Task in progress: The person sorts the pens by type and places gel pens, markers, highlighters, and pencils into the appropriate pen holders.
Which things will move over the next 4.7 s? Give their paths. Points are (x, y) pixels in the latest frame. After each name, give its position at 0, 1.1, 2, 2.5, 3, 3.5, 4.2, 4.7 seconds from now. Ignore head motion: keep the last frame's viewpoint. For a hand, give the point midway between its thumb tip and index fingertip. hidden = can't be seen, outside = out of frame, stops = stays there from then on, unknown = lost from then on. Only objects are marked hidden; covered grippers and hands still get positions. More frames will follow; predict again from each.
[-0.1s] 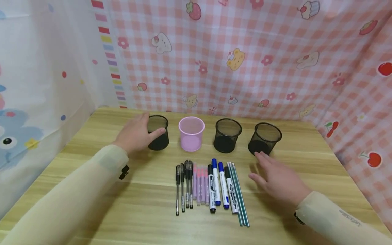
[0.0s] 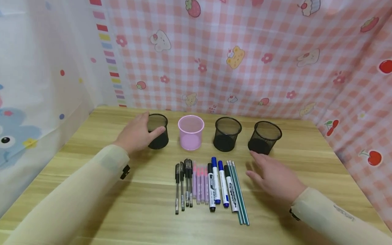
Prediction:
green striped pencil: (241, 193) (241, 193) (246, 193) (249, 189) (232, 159) (211, 139) (202, 119) (190, 112)
right hand: (245, 159) (229, 164) (233, 166) (236, 160) (236, 133) (227, 122) (221, 108) (208, 104)

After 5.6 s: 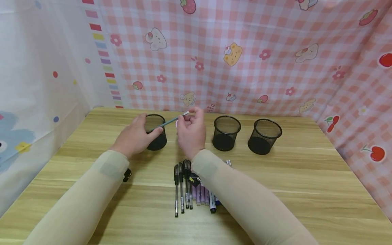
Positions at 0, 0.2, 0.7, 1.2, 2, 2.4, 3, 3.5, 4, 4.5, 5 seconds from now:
green striped pencil: (239, 197) (239, 197) (239, 197) (239, 197) (239, 197) (239, 197) (239, 197) (242, 191) (245, 190) (245, 189) (249, 188)
right hand: (183, 114) (180, 114) (181, 116) (189, 120) (226, 159) (227, 164) (227, 166) (227, 166) (228, 166) stops

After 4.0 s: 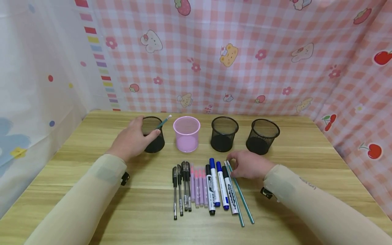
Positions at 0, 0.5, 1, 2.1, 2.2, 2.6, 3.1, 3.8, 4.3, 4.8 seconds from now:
green striped pencil: (240, 192) (240, 191) (245, 190) (246, 183) (244, 181) (240, 174) (236, 167) (234, 159) (230, 150) (223, 141)
right hand: (226, 167) (227, 166) (228, 165) (228, 159) (228, 156) (228, 149) (230, 143) (234, 134) (237, 127) (235, 121)

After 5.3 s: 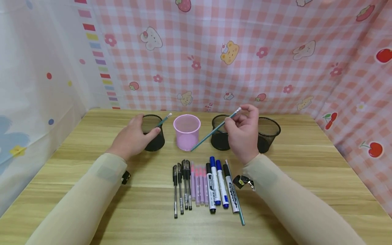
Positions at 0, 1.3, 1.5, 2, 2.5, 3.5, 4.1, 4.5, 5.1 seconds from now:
green striped pencil: (216, 130) (186, 112) (181, 116) (175, 119) (168, 122) (162, 124) stops
right hand: (230, 114) (204, 105) (199, 106) (193, 109) (187, 112) (178, 117) (178, 116) (180, 116) (194, 117)

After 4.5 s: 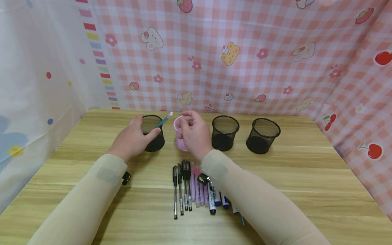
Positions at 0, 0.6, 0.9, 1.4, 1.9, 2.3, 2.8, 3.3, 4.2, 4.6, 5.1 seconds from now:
green striped pencil: (242, 220) (242, 220) (242, 220) (242, 220) (242, 220) (242, 220) (236, 193) (244, 191) (246, 191) (246, 189) (246, 186)
right hand: (180, 117) (195, 117) (205, 125) (219, 147) (224, 161) (223, 165) (224, 165) (227, 165) (227, 166) (226, 165) (226, 161)

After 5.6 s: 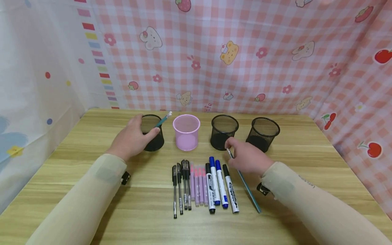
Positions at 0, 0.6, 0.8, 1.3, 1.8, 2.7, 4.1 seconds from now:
green striped pencil: (243, 180) (234, 170) (231, 166) (223, 158) (217, 142) (206, 124) (185, 116)
right hand: (225, 154) (225, 142) (226, 138) (228, 131) (229, 122) (226, 112) (205, 108)

